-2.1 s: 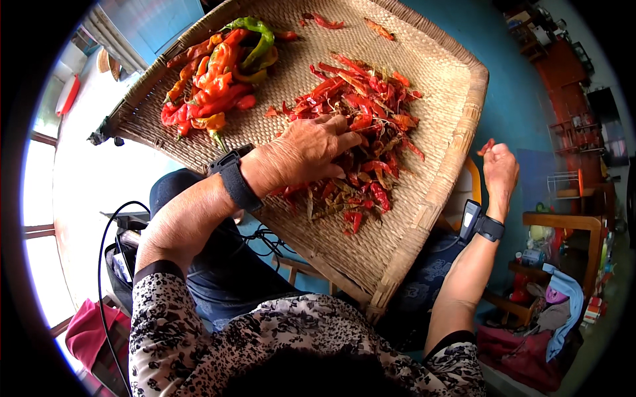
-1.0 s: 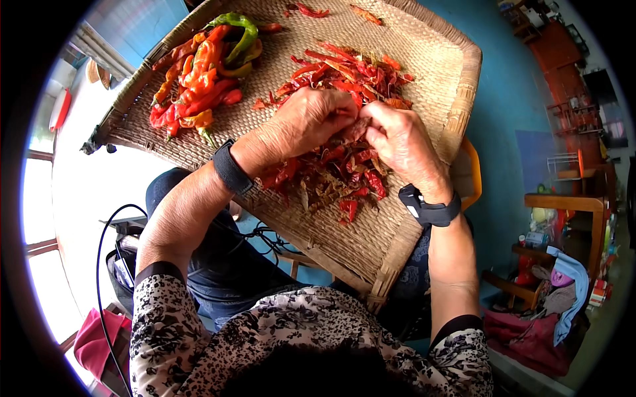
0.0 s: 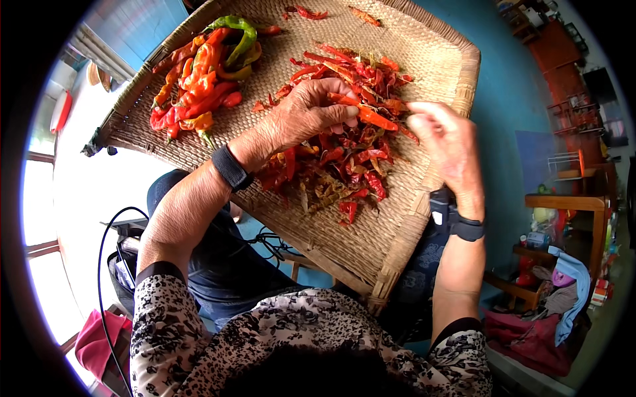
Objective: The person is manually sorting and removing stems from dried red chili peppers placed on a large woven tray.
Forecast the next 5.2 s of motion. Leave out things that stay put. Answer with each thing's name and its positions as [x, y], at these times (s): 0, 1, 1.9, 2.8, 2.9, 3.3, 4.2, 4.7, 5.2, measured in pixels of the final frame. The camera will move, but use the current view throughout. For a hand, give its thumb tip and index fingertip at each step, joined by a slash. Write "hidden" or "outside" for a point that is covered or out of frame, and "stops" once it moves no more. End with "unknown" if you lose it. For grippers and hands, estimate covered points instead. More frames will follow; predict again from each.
small orange-red dried chili: hidden hidden hidden hidden hidden hidden hidden [362, 105] [485, 132]
left hand: [357, 107]/[358, 106] [350, 114]/[348, 110] [344, 155]/[360, 136] [354, 126]/[355, 121] [356, 123]/[355, 119] [360, 123]/[359, 120] [337, 136]/[332, 130] [358, 115]/[360, 108] [286, 137]/[309, 113]
right hand: [415, 119]/[418, 107] [465, 109]/[469, 103] [482, 101]/[484, 118] [487, 127]/[488, 122] [463, 116]/[464, 109] [373, 130]/[379, 124] [472, 123]/[473, 122] [360, 127]/[371, 128] [486, 134]/[493, 138]

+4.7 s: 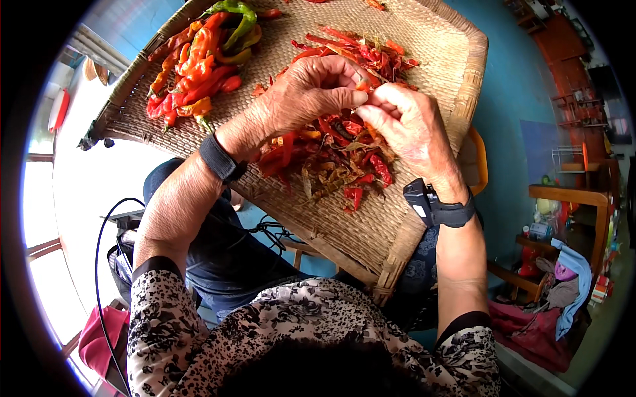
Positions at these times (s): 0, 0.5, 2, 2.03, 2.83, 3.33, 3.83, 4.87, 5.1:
small orange-red dried chili: [366, 87] [491, 119] hidden hidden hidden hidden hidden hidden hidden
dried red chili: hidden hidden [343, 64] [346, 66] [503, 113] hidden hidden hidden hidden
brown dried chili: hidden hidden hidden hidden hidden [340, 86] [387, 70] hidden hidden
dried red chili piece: hidden hidden hidden hidden hidden hidden hidden [361, 100] [414, 74]
left hand: [362, 98]/[364, 90] [286, 122]/[310, 97] [353, 83]/[353, 89] [355, 85]/[355, 92] [317, 88]/[314, 83] [328, 101]/[328, 77] [359, 93]/[351, 91] [352, 106]/[355, 94] [340, 100]/[338, 90]
right hand: [364, 110]/[375, 111] [492, 121]/[499, 125] [498, 131]/[504, 133] [497, 135]/[504, 138] [513, 102]/[514, 105] [444, 98]/[446, 90] [387, 89]/[390, 93] [369, 108]/[368, 91] [415, 85]/[422, 90]

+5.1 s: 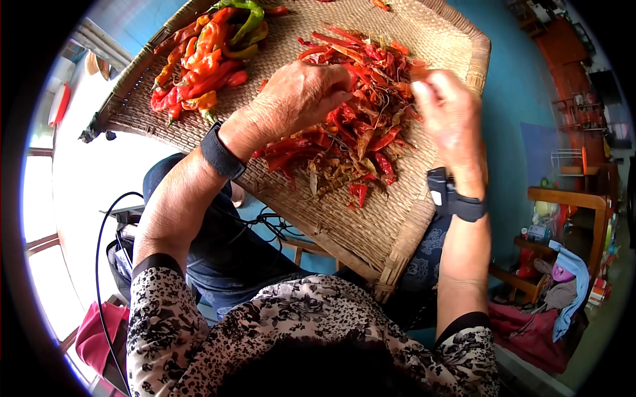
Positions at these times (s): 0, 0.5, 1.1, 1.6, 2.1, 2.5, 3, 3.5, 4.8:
thin dried chili stem: hidden hidden hidden hidden [370, 100] [487, 117] hidden hidden hidden
small orange dried chili: hidden hidden hidden hidden hidden hidden [377, 104] [486, 111] hidden
left hand: [346, 97]/[344, 88] [354, 92]/[353, 84] [341, 93]/[341, 83] [315, 104]/[317, 96] [348, 112]/[346, 102] [310, 125]/[312, 117] [358, 118]/[361, 107] [348, 197]/[385, 175] [360, 97]/[365, 92]
right hand: [421, 84]/[427, 90] [475, 111]/[479, 105] [434, 90]/[439, 94] [475, 122]/[482, 114] [387, 95]/[394, 95] [495, 123]/[500, 121] [371, 106]/[376, 97] [500, 114]/[503, 114] [374, 103]/[376, 81]

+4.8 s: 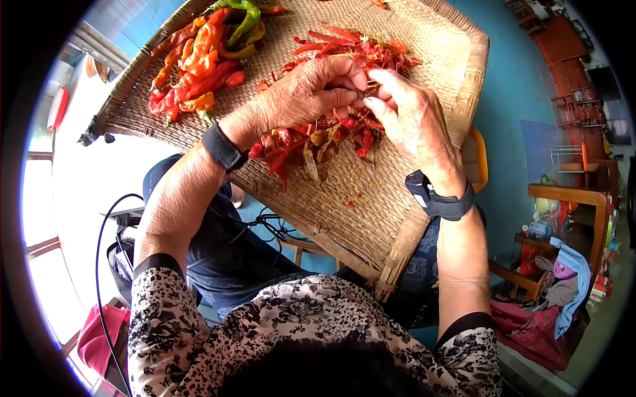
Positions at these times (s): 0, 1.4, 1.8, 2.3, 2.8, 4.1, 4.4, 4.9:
long red chili: hidden hidden [385, 77] [416, 63] [483, 135] hidden hidden hidden
left hand: [356, 95]/[361, 91] [347, 84]/[355, 72] [334, 74]/[338, 66] [344, 89]/[348, 76] [347, 70]/[357, 42] [357, 109]/[357, 101] [364, 112]/[363, 93] [336, 126]/[345, 112]
right hand: [371, 101]/[372, 79] [378, 98]/[381, 77] [408, 85]/[407, 53] [450, 74]/[451, 71] [505, 111]/[513, 108] [410, 108]/[415, 93] [402, 99]/[413, 105] [492, 124]/[498, 120]

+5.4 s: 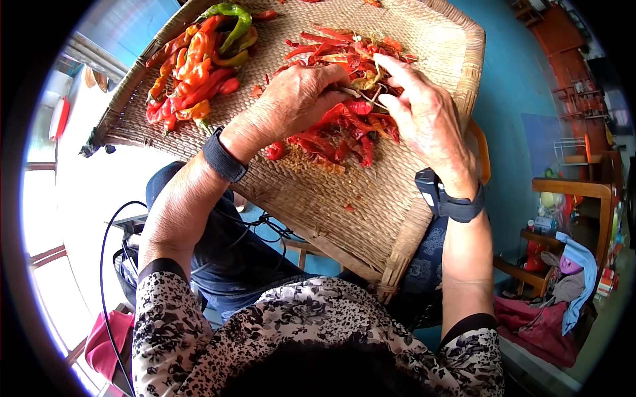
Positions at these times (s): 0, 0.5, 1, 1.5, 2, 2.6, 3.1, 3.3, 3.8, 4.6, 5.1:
pale chili stem: [362, 96] [409, 73] [489, 139] hidden hidden hidden hidden hidden hidden hidden hidden
whitish dried chili: hidden hidden [342, 70] [343, 65] [331, 60] [341, 65] [334, 62] [342, 59] hidden hidden hidden
tan dried chili: hidden hidden hidden hidden [355, 87] [355, 87] [457, 61] [486, 116] hidden hidden hidden
left hand: [342, 98]/[343, 84] [335, 90]/[336, 83] [337, 85]/[341, 84] [340, 78]/[349, 81] [331, 73]/[340, 71] [341, 77]/[348, 77] [341, 74]/[341, 78] [349, 73]/[348, 77] [356, 133]/[366, 106] [343, 123]/[352, 113] [347, 102]/[346, 93]
right hand: [388, 96]/[382, 60] [431, 70]/[431, 62] [499, 119]/[502, 112] [379, 108]/[387, 97] [408, 89]/[413, 87] [431, 93]/[436, 79] [466, 83]/[468, 82] [494, 101]/[500, 96] [401, 92]/[406, 89] [381, 108]/[379, 84] [375, 102]/[373, 86]

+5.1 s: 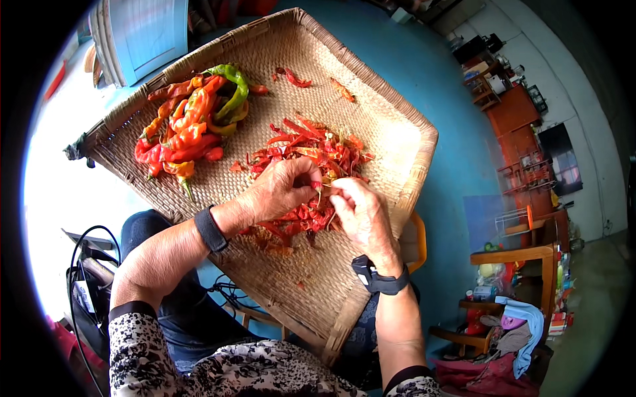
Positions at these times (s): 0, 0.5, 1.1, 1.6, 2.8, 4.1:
brown dried chili with stem: [326, 187] [441, 196] hidden hidden hidden hidden
small dried red chili: hidden hidden [338, 193] [422, 199] hidden hidden
left hand: [312, 194]/[313, 186] [311, 177]/[308, 180] [325, 196]/[322, 194] [284, 180]/[280, 161] [302, 191]/[298, 184] [318, 175]/[321, 165]
right hand: [335, 197]/[336, 184] [445, 195]/[454, 188] [335, 198]/[337, 186] [431, 196]/[438, 189] [449, 177]/[446, 176] [419, 182]/[420, 180]

